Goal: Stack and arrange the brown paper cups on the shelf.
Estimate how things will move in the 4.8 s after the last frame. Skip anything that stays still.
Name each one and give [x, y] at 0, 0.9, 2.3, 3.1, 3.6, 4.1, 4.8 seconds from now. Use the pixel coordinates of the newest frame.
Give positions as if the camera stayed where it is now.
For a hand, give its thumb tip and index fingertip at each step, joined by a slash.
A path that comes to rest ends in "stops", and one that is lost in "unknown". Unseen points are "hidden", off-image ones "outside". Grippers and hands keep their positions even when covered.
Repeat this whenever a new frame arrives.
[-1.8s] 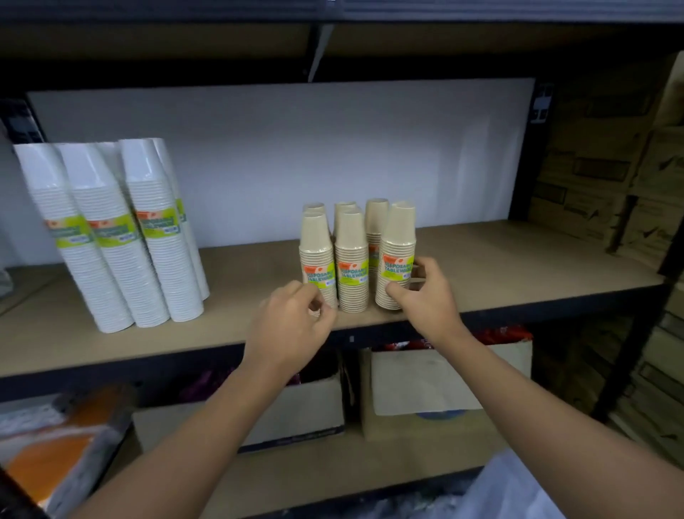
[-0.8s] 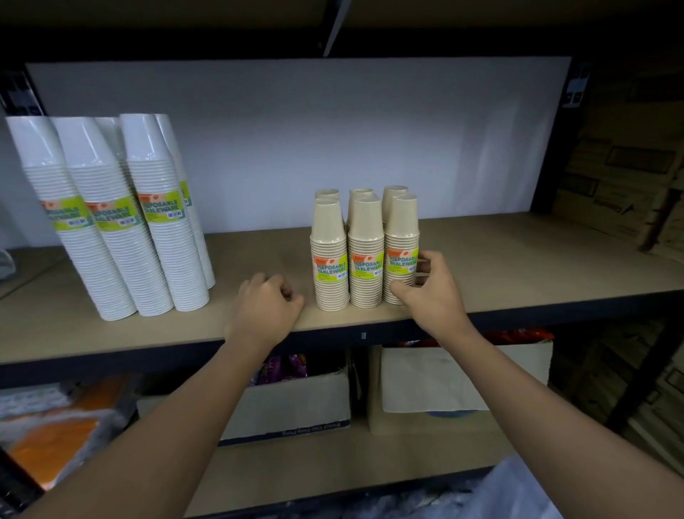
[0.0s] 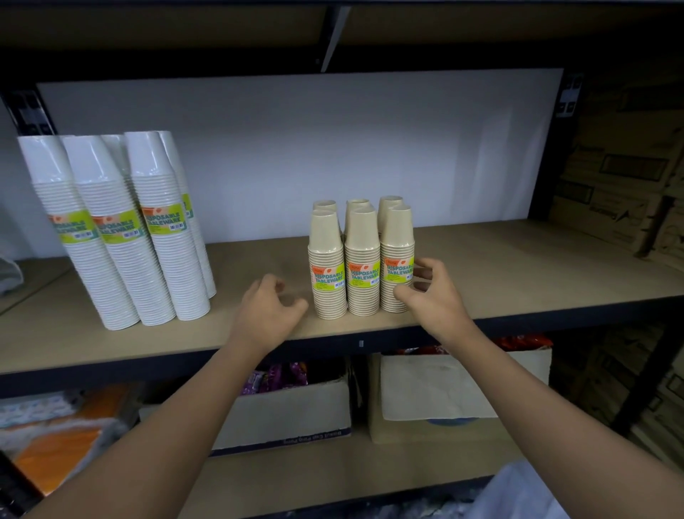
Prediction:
stack of brown paper cups: [397, 261] [397, 260] [385, 259] [383, 258] [372, 261] [364, 264] [364, 266]
stack of brown paper cups: [327, 265] [327, 264] [315, 265] [316, 265] [301, 268] [292, 270] [291, 270]
stack of brown paper cups: [362, 262] [363, 262] [351, 264] [350, 263] [337, 265] [329, 267] [328, 267]
stack of brown paper cups: [325, 204] [325, 204] [311, 206] [310, 206] [296, 207] stops
stack of brown paper cups: [357, 204] [357, 204] [342, 205] [340, 204] [327, 206] [318, 205] [316, 205]
stack of brown paper cups: [389, 204] [389, 204] [373, 201] [372, 202] [358, 205] [343, 210] [346, 210]
left hand: [301, 300]/[285, 284] [347, 287]/[317, 236] [332, 282]/[303, 234] [337, 281]/[304, 235] [323, 284]/[291, 236] [317, 285]/[281, 239] [306, 299]/[277, 257]
right hand: [391, 286]/[412, 258] [384, 269]/[406, 231] [371, 263]/[393, 233] [368, 263]/[387, 234] [355, 267]/[376, 237] [346, 270]/[370, 239] [350, 281]/[373, 254]

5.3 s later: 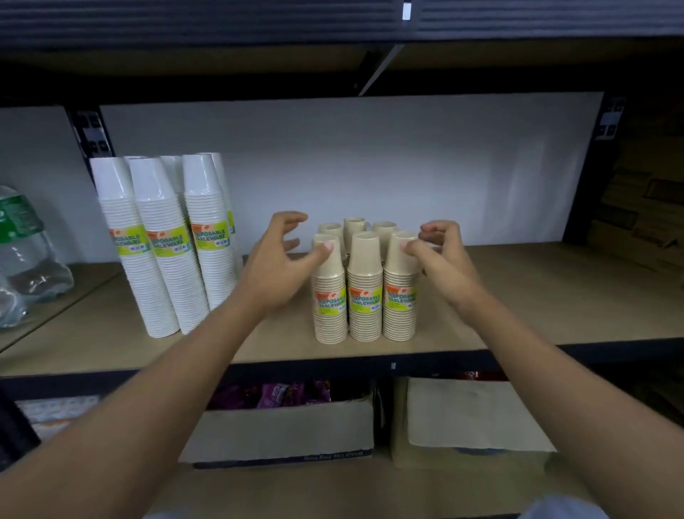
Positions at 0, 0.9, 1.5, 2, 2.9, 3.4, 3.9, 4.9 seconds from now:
stack of brown paper cups: [330, 229] [312, 257] [311, 258] [311, 254] [310, 257] [312, 252] [325, 234] [317, 264]
left hand: [331, 243]/[308, 217] [328, 221]/[331, 221] [328, 233]/[327, 230] [365, 219]/[355, 208] [331, 225]/[324, 229] [337, 225]/[328, 230] [334, 219]/[325, 221] [95, 280]/[94, 273]
right hand: [403, 241]/[420, 226] [384, 223]/[383, 210] [387, 219]/[389, 208] [384, 222]/[386, 213] [387, 223]/[384, 218] [388, 221]/[385, 217] [385, 218]/[383, 219] [198, 259]/[210, 244]

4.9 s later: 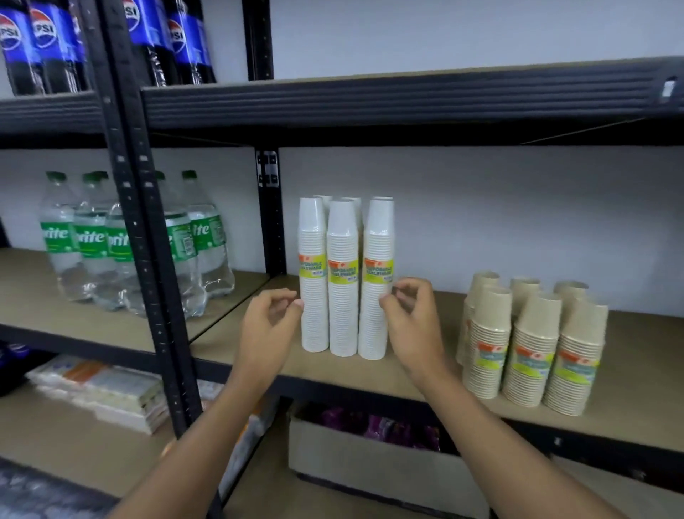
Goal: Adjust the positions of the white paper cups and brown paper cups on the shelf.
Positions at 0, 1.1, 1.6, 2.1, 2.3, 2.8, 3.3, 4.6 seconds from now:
bunch of white paper cup stacks: [344, 275] [345, 274] [345, 274] [345, 273] [345, 273] [345, 274] [357, 281] [384, 291]
left hand: [299, 300]/[298, 293] [324, 296]/[310, 276] [327, 297]/[308, 276] [316, 293]/[304, 279] [317, 293]/[307, 275] [316, 294]/[312, 277] [326, 302]/[321, 282] [352, 323]/[335, 298]
right hand: [380, 294]/[392, 283] [366, 297]/[380, 283] [361, 297]/[382, 283] [364, 295]/[381, 285] [365, 295]/[381, 283] [366, 295]/[382, 283] [378, 304]/[396, 290] [412, 319]/[439, 302]

